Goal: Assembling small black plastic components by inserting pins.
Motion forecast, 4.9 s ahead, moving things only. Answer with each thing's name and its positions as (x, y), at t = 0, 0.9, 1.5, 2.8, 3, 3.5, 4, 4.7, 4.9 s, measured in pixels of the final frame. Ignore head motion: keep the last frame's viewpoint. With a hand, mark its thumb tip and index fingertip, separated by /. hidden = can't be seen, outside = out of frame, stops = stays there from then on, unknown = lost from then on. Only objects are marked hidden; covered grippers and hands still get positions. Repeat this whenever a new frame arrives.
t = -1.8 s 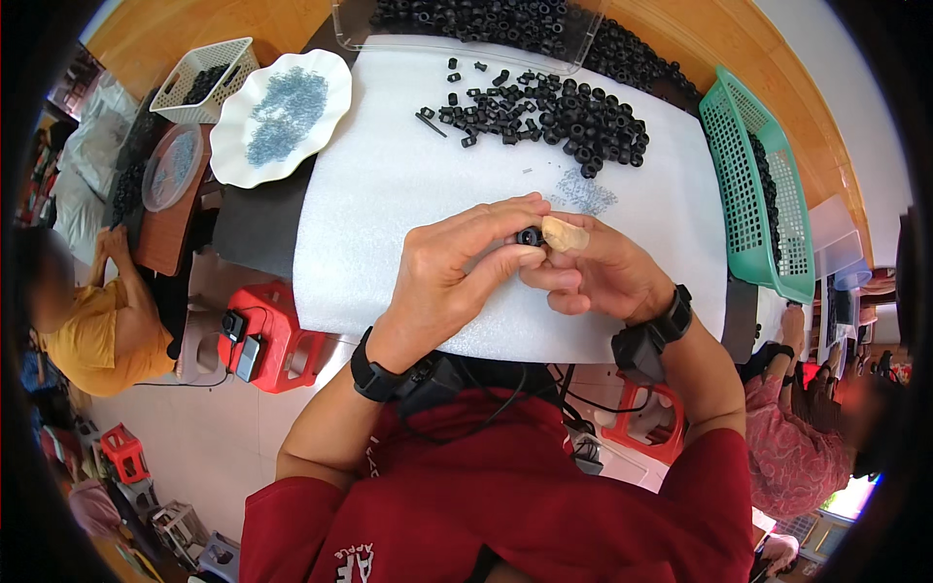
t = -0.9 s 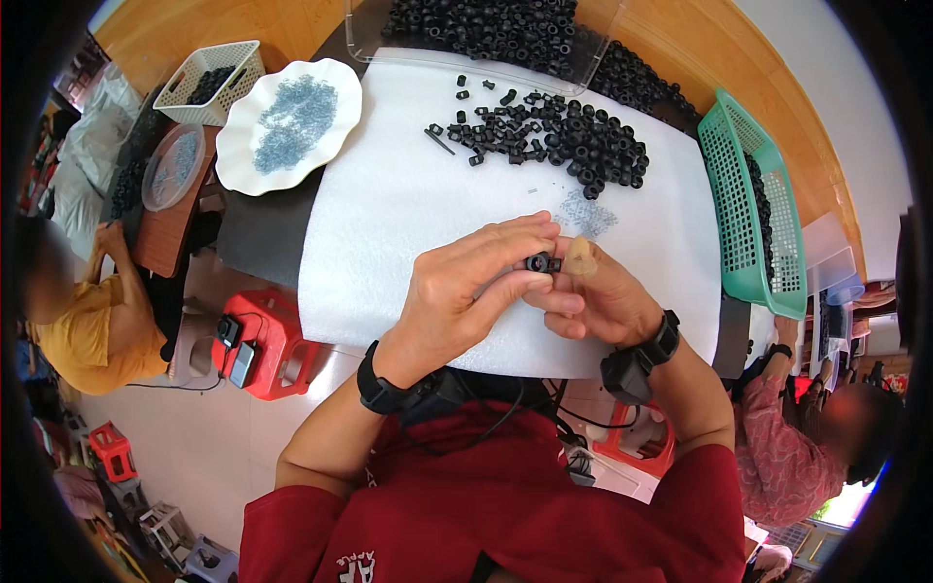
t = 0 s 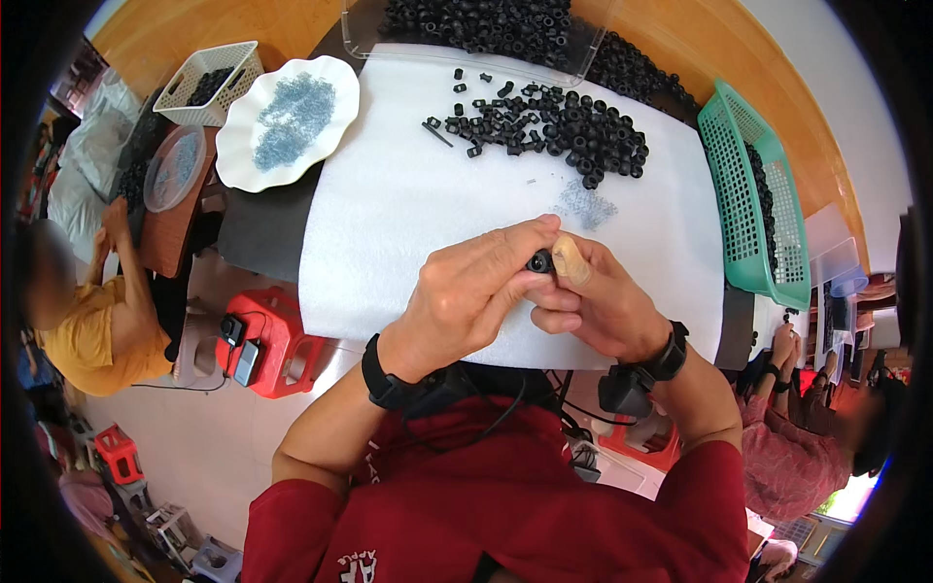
black round plastic cap: (539, 262) (501, 212) (531, 208) (533, 242) (530, 242) (531, 243) (528, 243) (521, 225) (522, 226)
left hand: (537, 273)/(553, 230) (493, 228)/(505, 200) (524, 214)/(540, 208) (523, 244)/(532, 232) (527, 250)/(534, 238) (526, 252)/(532, 237) (526, 253)/(534, 241) (514, 232)/(526, 217) unknown
right hand: (567, 240)/(539, 276) (574, 201)/(550, 211) (567, 215)/(551, 193) (578, 204)/(579, 201) (565, 198)/(567, 195) (484, 155)/(482, 151) (504, 161)/(499, 157) (556, 202)/(535, 193) (555, 218)/(542, 203)

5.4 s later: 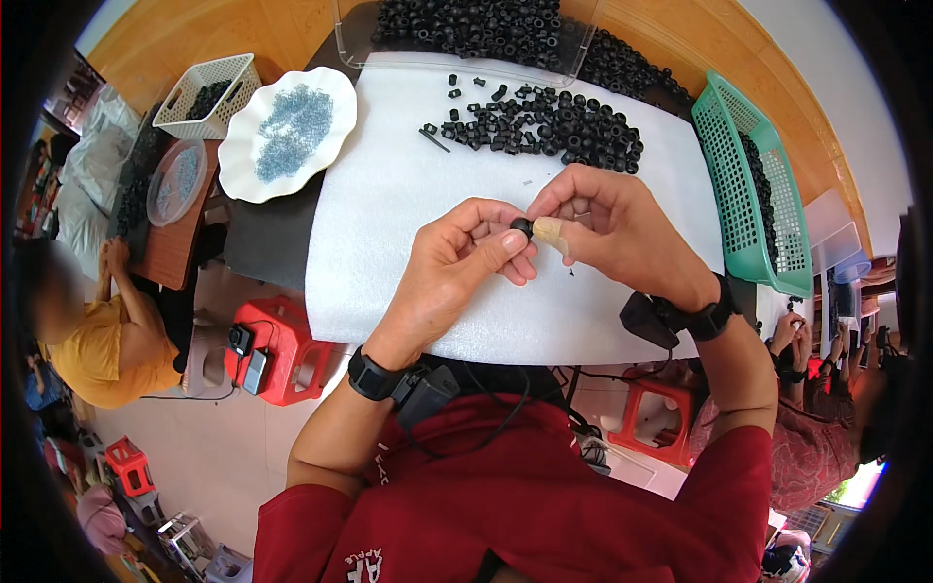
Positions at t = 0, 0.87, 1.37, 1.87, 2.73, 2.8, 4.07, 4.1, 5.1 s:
black round plastic cap: (522, 227) (524, 237) (525, 241) (530, 234) (538, 249) (539, 251) (531, 249) (530, 249) (535, 290)
left hand: (516, 236)/(525, 219) (525, 244)/(531, 233) (524, 251)/(533, 234) (527, 252)/(539, 225) (540, 264)/(556, 222) (542, 266)/(560, 226) (530, 258)/(543, 218) (530, 258)/(542, 218) (542, 298)/(557, 250)
right hand: (548, 228)/(538, 222) (543, 239)/(538, 233) (543, 243)/(526, 248) (547, 221)/(527, 250) (570, 235)/(535, 251) (571, 238)/(535, 252) (553, 246)/(544, 251) (553, 246)/(543, 250) (562, 294)/(525, 288)

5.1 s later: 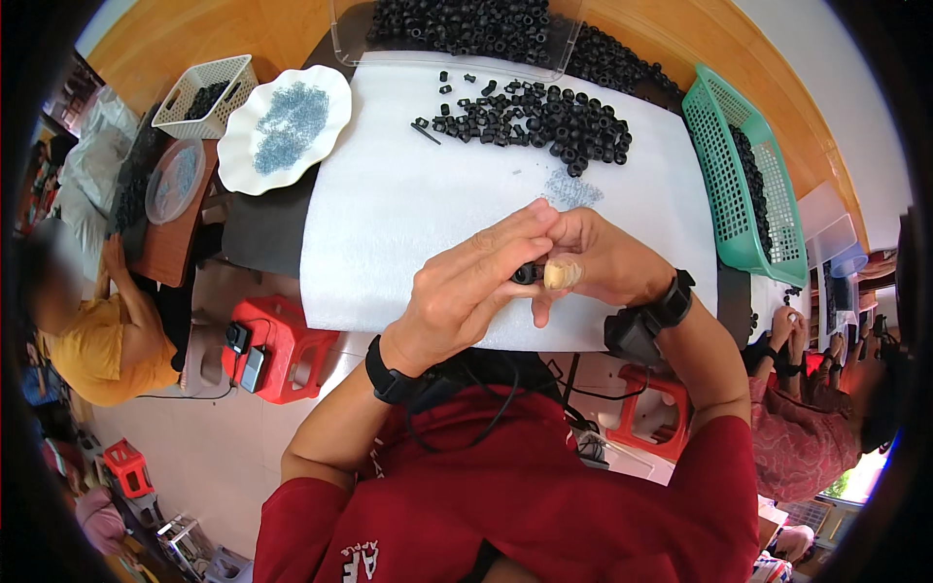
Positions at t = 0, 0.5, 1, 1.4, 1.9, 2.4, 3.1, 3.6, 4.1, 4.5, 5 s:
black round plastic cap: (523, 273) (515, 254) (511, 232) (499, 218) (502, 215) (509, 221) (493, 204) (496, 206) (498, 209) stops
small black plastic insert: hidden hidden hidden (516, 214) (525, 205) (534, 197) (524, 198) (524, 189) (531, 190) (534, 191) (521, 206)
left hand: (531, 282)/(543, 232) (526, 266)/(537, 220) (506, 249)/(507, 219) (491, 235)/(492, 202) (496, 224)/(503, 202) (499, 233)/(508, 205) (485, 216)/(493, 192) (485, 213)/(497, 196) unknown
right hand: (549, 274)/(513, 271) (539, 252)/(503, 258) (533, 218)/(518, 245) (521, 221)/(519, 210) (538, 225)/(514, 206) (551, 207)/(533, 189) (543, 206)/(528, 188) (540, 204)/(525, 178) (548, 205)/(531, 181) (545, 203)/(533, 179) (534, 214)/(526, 190)

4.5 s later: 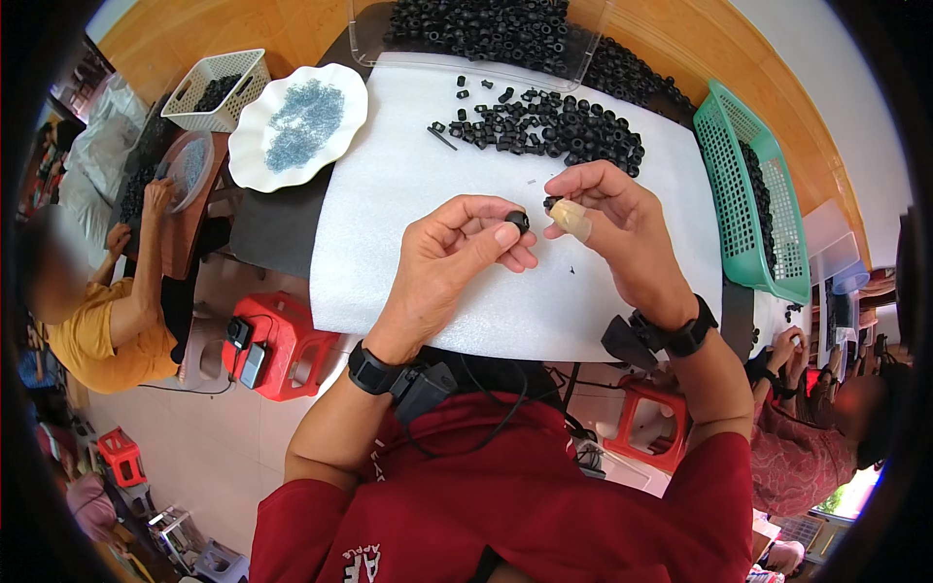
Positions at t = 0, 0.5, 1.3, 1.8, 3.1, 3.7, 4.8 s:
black round plastic cap: (516, 222) (517, 221) (521, 228) (524, 231) (569, 244) hidden hidden
small black plastic insert: (551, 203) (537, 217) hidden hidden hidden hidden hidden
left hand: (506, 228)/(517, 211) (506, 227)/(521, 211) (515, 233)/(524, 217) (515, 238)/(529, 219) (570, 258)/(592, 214) (517, 238)/(525, 212) (517, 242)/(526, 220)
right hand: (562, 215)/(550, 190) (550, 225)/(543, 201) (546, 228)/(539, 218) (554, 227)/(522, 246) (599, 231)/(554, 238) (789, 162)/(769, 148) (603, 186)/(594, 173)

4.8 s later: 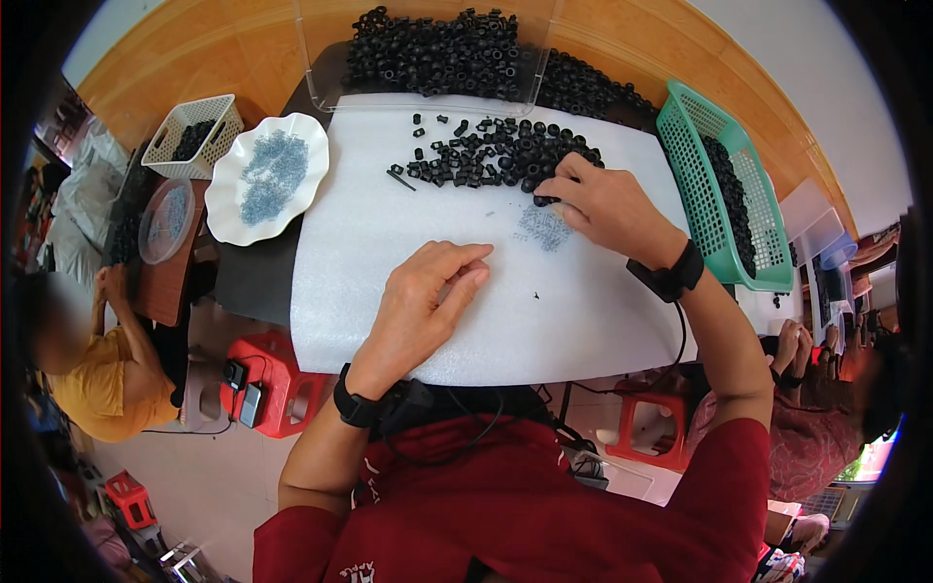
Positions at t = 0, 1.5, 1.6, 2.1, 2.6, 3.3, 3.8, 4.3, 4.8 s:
black round plastic cap: (542, 200) (451, 245) (458, 248) (442, 242) (429, 235) (454, 254) (477, 276) (466, 259) (457, 252)
left hand: (479, 275)/(487, 252) (459, 260)/(458, 243) (461, 260)/(462, 247) (448, 255)/(450, 238) (433, 245)/(441, 220) (447, 260)/(458, 238) (474, 288)/(481, 268) (462, 269)/(469, 249) (458, 264)/(465, 243)
right hand: (564, 208)/(553, 196) (460, 211)/(475, 232) (464, 183)/(471, 197) (411, 163)/(410, 160) (447, 177)/(443, 167) (538, 206)/(530, 198) (540, 222)/(537, 221) (522, 235)/(525, 230) (482, 247)/(468, 235)

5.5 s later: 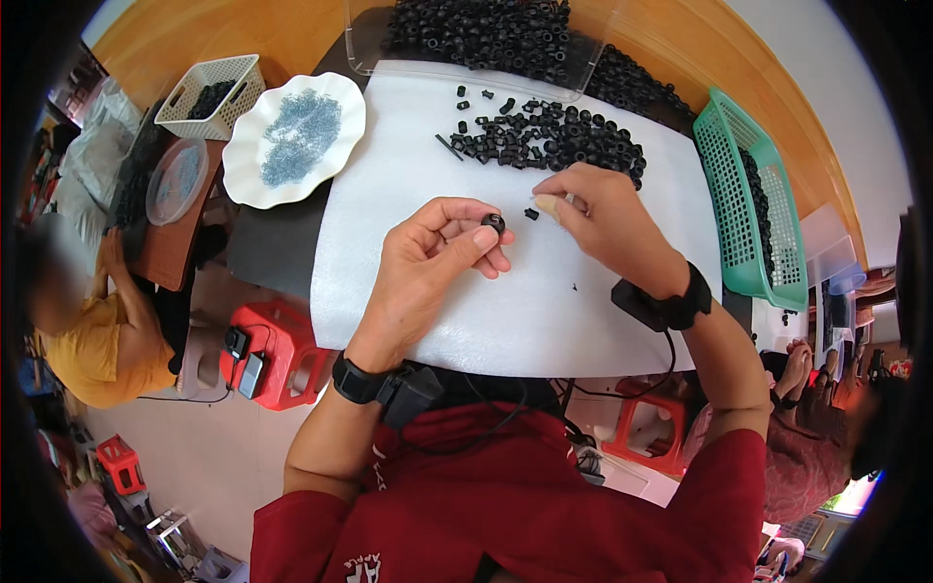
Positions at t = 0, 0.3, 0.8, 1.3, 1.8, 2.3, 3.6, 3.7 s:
black round plastic cap: (493, 223) (497, 229) (503, 233) (503, 235) (506, 241) (508, 248) (521, 258) (520, 259)
left hand: (486, 234)/(494, 213) (492, 239)/(499, 218) (498, 245)/(505, 222) (503, 246)/(507, 225) (507, 249)/(510, 228) (511, 256)/(515, 238) (528, 278)/(545, 234) (528, 277)/(544, 233)
right hand: (551, 208)/(540, 192) (537, 220)/(537, 206) (540, 223)/(522, 209) (536, 229)/(517, 219) (536, 243)/(520, 227) (528, 246)/(520, 236) (552, 249)/(516, 262) (551, 249)/(516, 261)

